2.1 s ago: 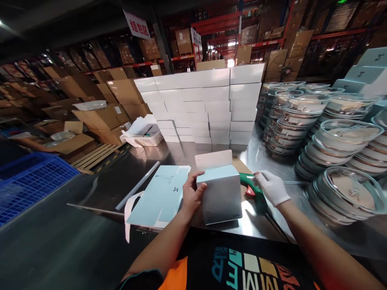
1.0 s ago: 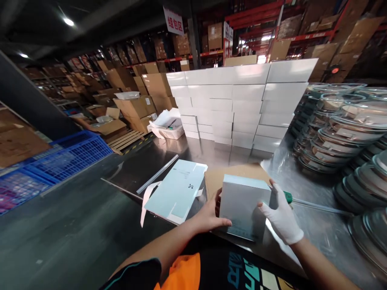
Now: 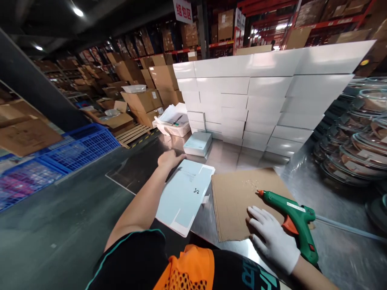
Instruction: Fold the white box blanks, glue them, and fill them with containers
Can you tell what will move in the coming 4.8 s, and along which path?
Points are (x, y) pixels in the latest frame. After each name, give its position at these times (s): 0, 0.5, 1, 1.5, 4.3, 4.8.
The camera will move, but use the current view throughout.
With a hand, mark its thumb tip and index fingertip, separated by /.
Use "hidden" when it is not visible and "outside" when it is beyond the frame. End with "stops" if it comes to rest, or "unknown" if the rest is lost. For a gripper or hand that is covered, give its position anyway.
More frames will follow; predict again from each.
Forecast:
pale blue-white carton: (184, 193) (183, 189) (268, 239) (280, 234) (282, 259) (278, 250)
left hand: (187, 157)/(178, 158) (177, 171)/(168, 166) (238, 254)/(253, 210) (258, 257)/(227, 174) (266, 235)/(254, 202) (264, 244)/(267, 226)

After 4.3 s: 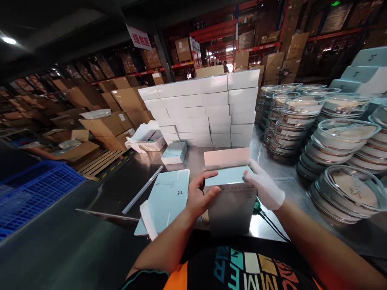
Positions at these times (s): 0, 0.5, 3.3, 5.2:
pale blue-white carton: (230, 197) (226, 192) (223, 205) (222, 193)
green hot glue gun: (257, 206) (257, 206) (257, 206) (244, 180)
left hand: (218, 186)/(214, 174) (217, 191)/(219, 182) (210, 210)/(207, 193) (218, 190)/(211, 181)
right hand: (244, 165)/(238, 160) (243, 190)/(237, 183) (235, 191)/(232, 180) (242, 191)/(247, 195)

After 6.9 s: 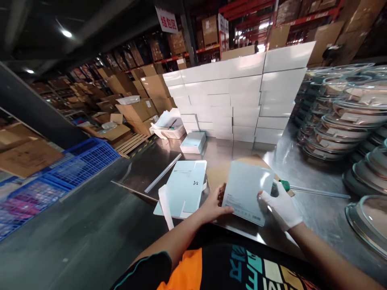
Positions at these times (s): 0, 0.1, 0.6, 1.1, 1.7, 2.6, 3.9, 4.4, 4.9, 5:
pale blue-white carton: (248, 192) (246, 183) (210, 143) (204, 143) stops
pale blue-white carton: (184, 188) (184, 188) (184, 188) (184, 188) (185, 186) (267, 200) (252, 217) (260, 210) (268, 230) (275, 227)
green hot glue gun: (284, 185) (284, 185) (284, 185) (284, 185) (284, 185) hidden (332, 174) (290, 187) (281, 196) (285, 207)
left hand: (233, 206)/(228, 180) (230, 192)/(226, 179) (209, 145)/(201, 143) (198, 152)/(198, 142) (181, 179)/(171, 173) (244, 194)/(211, 154) (233, 185)/(225, 169) (248, 192)/(236, 174) (230, 182)/(224, 168) (234, 185)/(229, 170)
right hand: (257, 188)/(261, 179) (258, 184)/(260, 175) (247, 205)/(241, 201) (249, 200)/(243, 200) (246, 200)/(242, 199) (282, 199)/(258, 171) (300, 187)/(301, 178) (284, 193)/(280, 198) (278, 176)/(283, 189) (288, 173)/(280, 176)

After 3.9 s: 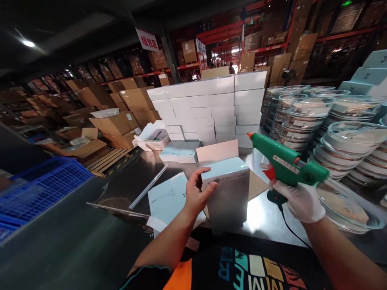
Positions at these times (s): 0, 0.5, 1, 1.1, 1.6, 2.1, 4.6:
pale blue-white carton: (226, 193) (233, 191) (234, 198) (238, 196) (240, 200) (249, 195) (216, 198)
green hot glue gun: (284, 164) (259, 178) (257, 189) (260, 197) hidden hidden (254, 182)
left hand: (216, 182)/(209, 171) (229, 186)/(219, 174) (213, 179)/(209, 170) (217, 181)/(213, 171) (227, 191)/(224, 178) (242, 212)/(247, 191) (207, 190)/(204, 182)
right hand: (266, 177)/(268, 171) (256, 183)/(254, 189) (254, 173)/(259, 183) (259, 168)/(255, 173) (253, 192)/(247, 181) (248, 216)/(254, 170) (256, 197)/(254, 190)

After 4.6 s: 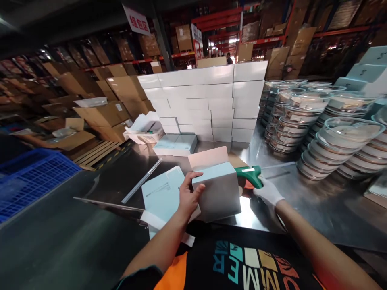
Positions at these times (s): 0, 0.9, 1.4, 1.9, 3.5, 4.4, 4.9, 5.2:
pale blue-white carton: (216, 192) (229, 191) (227, 190) (229, 189) (234, 171) (205, 145) stops
pale blue-white carton: (165, 195) (165, 195) (165, 195) (165, 195) (165, 195) (178, 200) (170, 190) (162, 148)
green hot glue gun: (250, 175) (254, 179) (257, 182) (265, 180) stops
left hand: (204, 183)/(201, 175) (223, 183)/(217, 174) (213, 177)/(211, 170) (219, 184)/(209, 172) (223, 185)/(219, 179) (164, 177)/(159, 188) (160, 178)/(152, 179) (139, 153)/(137, 162)

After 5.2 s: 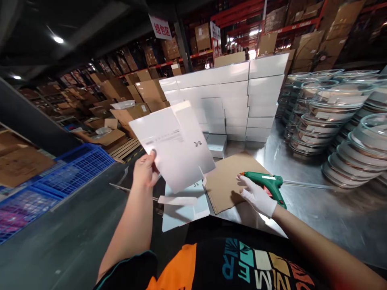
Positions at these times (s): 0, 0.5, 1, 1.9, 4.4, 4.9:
pale blue-white carton: (175, 147) (245, 171) (261, 191) (262, 202) (247, 184) (247, 186)
green hot glue gun: (267, 183) (267, 183) (267, 183) (267, 183) hidden (295, 162)
left hand: (157, 150)/(156, 159) (241, 189)/(230, 158) (229, 192)/(241, 190) (251, 212)/(266, 194) (242, 180)/(230, 165) (234, 174)/(225, 163)
right hand: (238, 188)/(236, 177) (255, 184)/(255, 156) (302, 186)/(294, 178) unknown

